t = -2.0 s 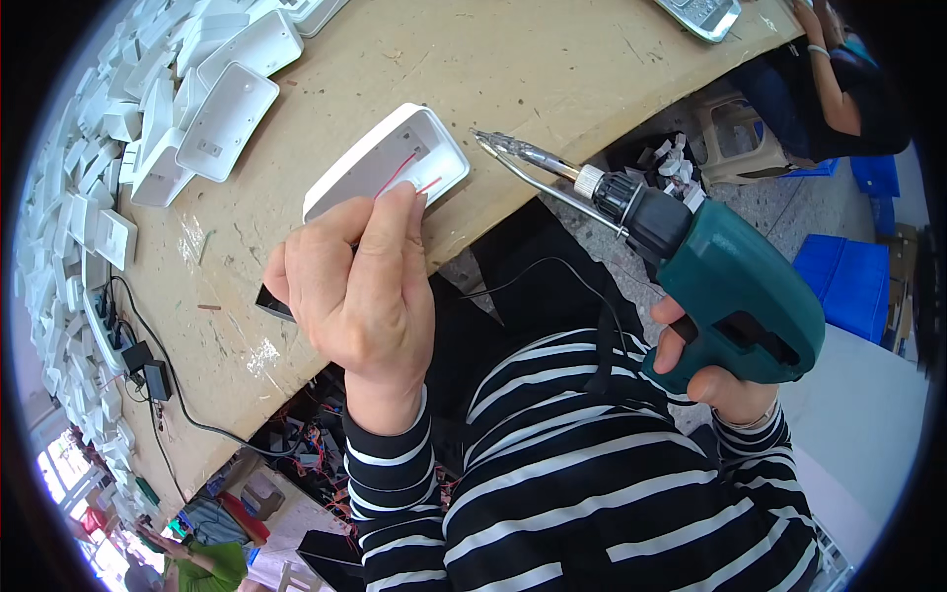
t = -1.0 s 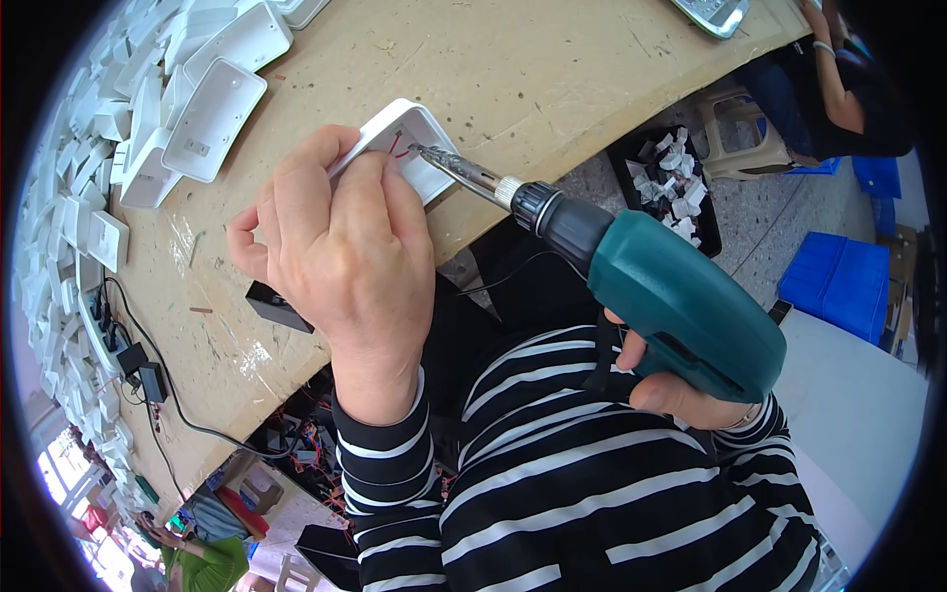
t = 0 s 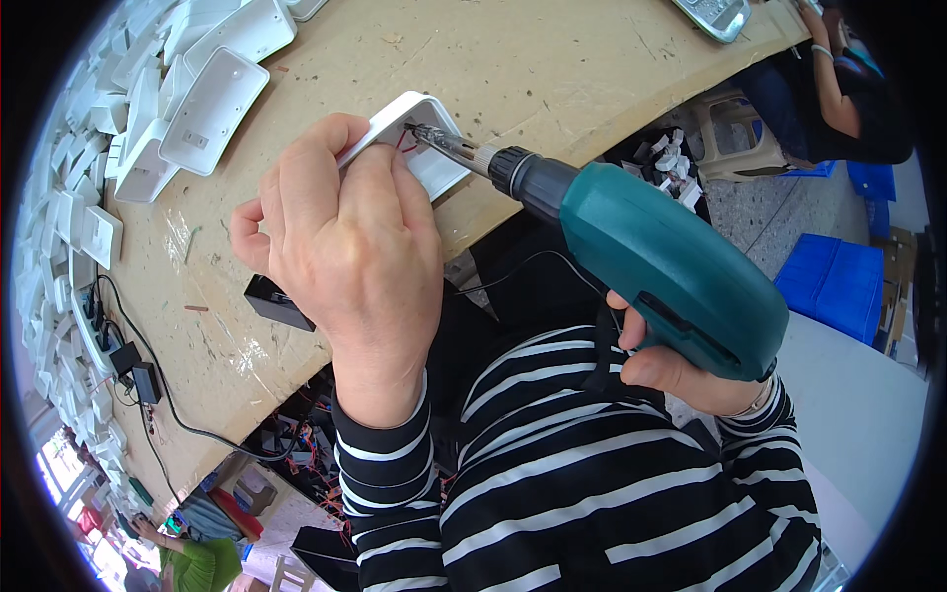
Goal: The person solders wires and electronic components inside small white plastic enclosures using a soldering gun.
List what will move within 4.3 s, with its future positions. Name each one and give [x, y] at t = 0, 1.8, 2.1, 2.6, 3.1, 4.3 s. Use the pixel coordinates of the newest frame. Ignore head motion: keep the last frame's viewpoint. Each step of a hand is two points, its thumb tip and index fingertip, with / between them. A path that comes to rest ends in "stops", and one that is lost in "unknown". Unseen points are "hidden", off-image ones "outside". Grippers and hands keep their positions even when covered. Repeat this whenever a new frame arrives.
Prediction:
green soldering gun: [654, 259] [654, 260] [668, 270] [736, 272] [778, 303] [835, 382]
black component with circuit board and red wires: [275, 302] hidden hidden [269, 298] [384, 261] hidden
right hand: [618, 379]/[628, 243] [617, 369]/[614, 298] [620, 378]/[636, 247] [678, 415]/[703, 246] [744, 385]/[752, 296] [805, 430]/[824, 371]

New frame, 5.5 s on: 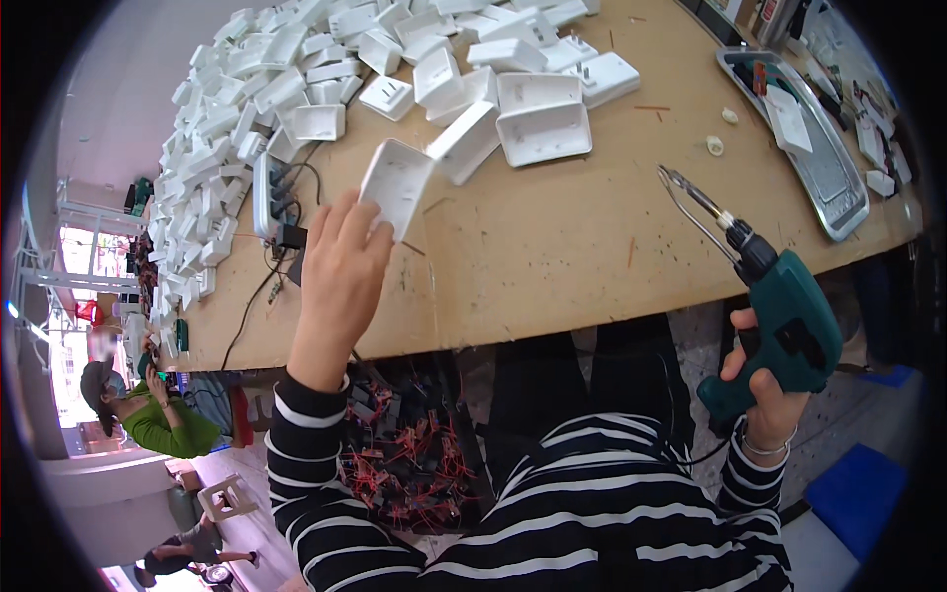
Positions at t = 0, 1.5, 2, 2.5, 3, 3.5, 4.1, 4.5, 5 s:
green soldering gun: [789, 308] [808, 300] [809, 304] [804, 299] [722, 202] [689, 186] [668, 207] [663, 213] [779, 287]
white plastic enclosure: [395, 188] [557, 203] stops
black component with circuit board and red wires: [296, 268] [349, 243] [422, 252] [487, 245] [444, 276] [446, 276] [447, 277] [449, 279] [452, 295]
left hand: [386, 238]/[382, 231] [307, 243]/[329, 207] [395, 234]/[383, 198] [480, 254]/[477, 236] [553, 257]/[556, 247] [562, 266]/[567, 251] [569, 285]/[573, 274] [572, 290]/[575, 279] [565, 246]/[563, 234]
right hand: [758, 374]/[770, 293] [780, 363]/[790, 286] [778, 373]/[789, 291] [774, 369]/[783, 283] [723, 245]/[682, 194] [669, 230]/[648, 181] [611, 288]/[624, 202] [612, 281]/[631, 246] [733, 344]/[742, 262]

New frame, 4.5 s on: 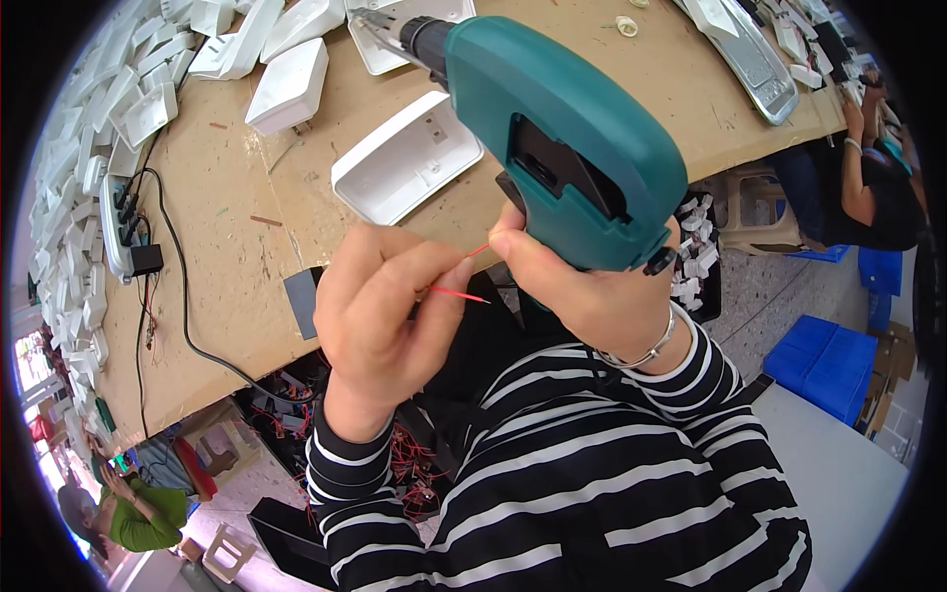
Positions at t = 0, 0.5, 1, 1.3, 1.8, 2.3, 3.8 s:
green soldering gun: [555, 133] [735, 200] [688, 281] [667, 270] [650, 258] [645, 249] [642, 253]
white plastic enclosure: [405, 160] [405, 160] [421, 147] stops
black component with circuit board and red wires: [303, 302] [314, 318] [314, 300] stops
left hand: [456, 264]/[454, 253] [433, 210]/[424, 197] [413, 175]/[409, 164] stops
right hand: [506, 239]/[518, 187] [694, 287]/[673, 174] [640, 360]/[641, 287] [621, 353]/[620, 276] [604, 336]/[607, 275] [597, 332]/[603, 259] [602, 345]/[616, 235]

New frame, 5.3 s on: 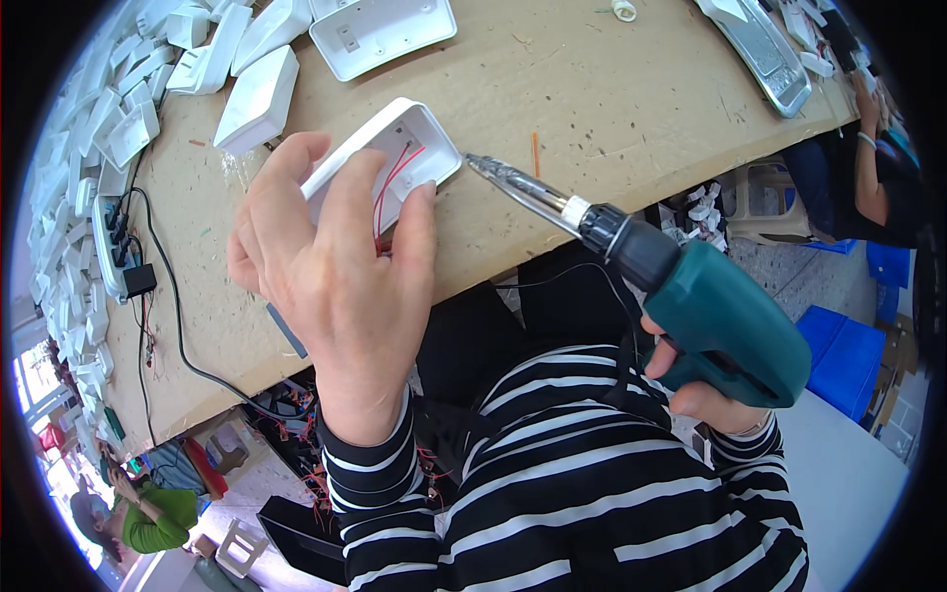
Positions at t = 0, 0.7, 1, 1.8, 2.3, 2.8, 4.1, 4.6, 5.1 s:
green soldering gun: [718, 311] [746, 262] [720, 295] [671, 268] [663, 239] [656, 235] [663, 242] [654, 239] [704, 277]
left hand: [405, 192]/[376, 164] [388, 190]/[390, 175] [385, 175]/[379, 170] [376, 168]/[374, 174] stops
right hand: [654, 407]/[677, 289] [695, 382]/[673, 268] [661, 383]/[669, 283] [623, 358]/[626, 260] [617, 335]/[628, 220] [616, 334]/[631, 213] [611, 344]/[631, 226] [608, 343]/[626, 218] [639, 378]/[651, 277]

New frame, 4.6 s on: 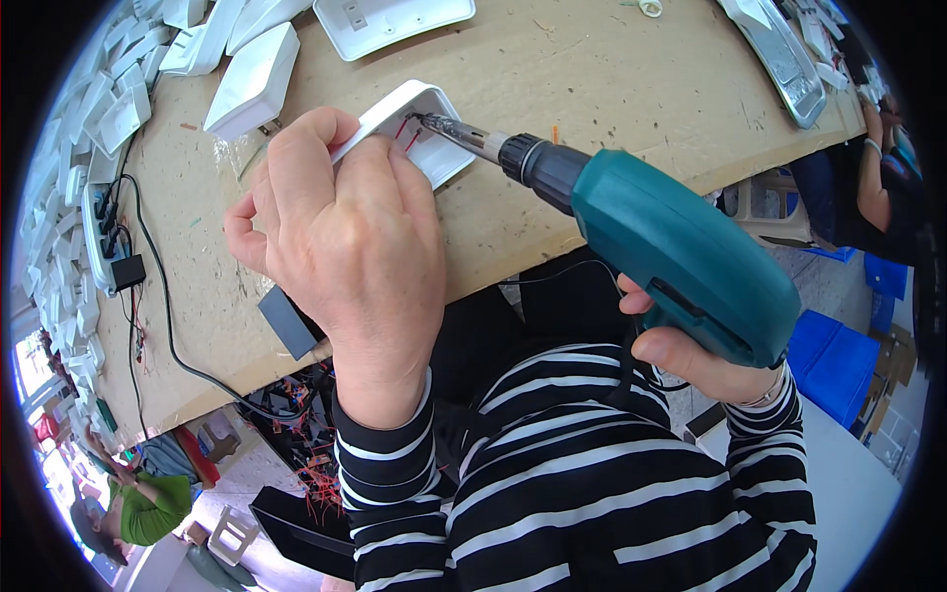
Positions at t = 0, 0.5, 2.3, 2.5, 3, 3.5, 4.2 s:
green soldering gun: [676, 249] [721, 289] [790, 167] [786, 177] [775, 170] [760, 167] [782, 182]
bunch of black components with red wires: hidden hidden [317, 495] [317, 495] [309, 486] [243, 568] [172, 213]
left hand: [385, 150]/[377, 149] [384, 153]/[376, 148] [343, 470]/[297, 469] [380, 453]/[322, 431] [329, 476]/[307, 479] [223, 581]/[198, 569] [79, 244]/[77, 222]
right hand: [622, 353]/[648, 224] [650, 389]/[667, 285] [777, 273]/[738, 155] [774, 272]/[737, 167] [764, 258]/[732, 154] [755, 264]/[717, 153] [775, 260]/[746, 166]

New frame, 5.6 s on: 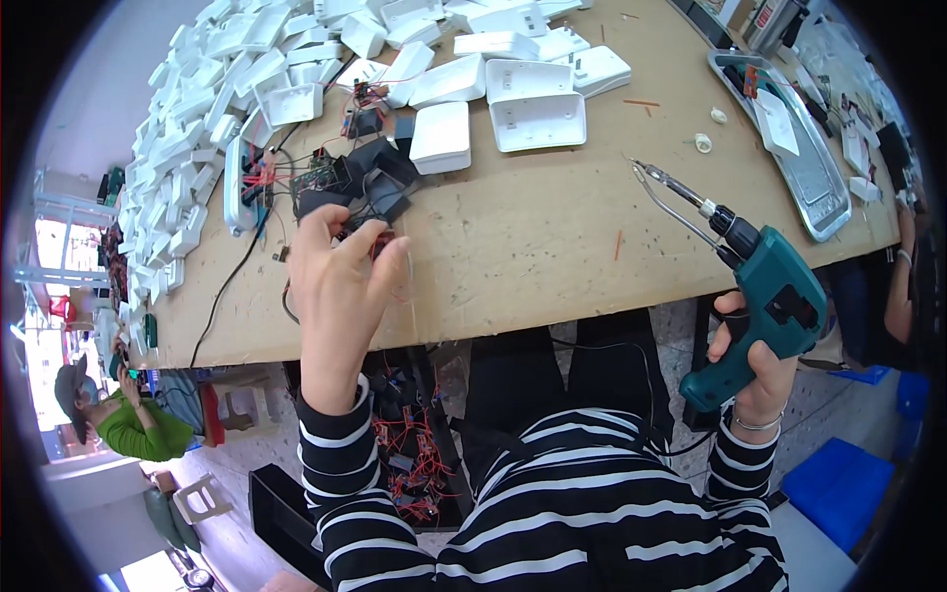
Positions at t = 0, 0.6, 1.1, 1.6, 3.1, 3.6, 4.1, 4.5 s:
green soldering gun: [777, 284] [786, 287] [788, 297] [783, 293] [737, 258] [663, 239] [739, 237] [757, 267]
white plastic enclosure: [441, 138] [511, 189] [555, 206] [562, 212] stops
black component with circuit board and red wires: hidden [381, 232] [381, 232] [382, 231] [461, 202] [473, 202] [432, 261] [459, 302]
left hand: [389, 242]/[378, 231] [553, 204]/[539, 193] [614, 237]/[602, 209] [375, 251]/[392, 220] [505, 275]/[511, 260] [539, 288]/[552, 270] [335, 191]/[352, 175] [572, 234]/[576, 231]
right hand: [758, 345]/[745, 275] [768, 339]/[753, 275] [772, 353]/[759, 283] [764, 353]/[754, 280] [726, 328]/[687, 249] [663, 286]/[610, 232] [742, 279]/[689, 225] [749, 317]/[716, 249]

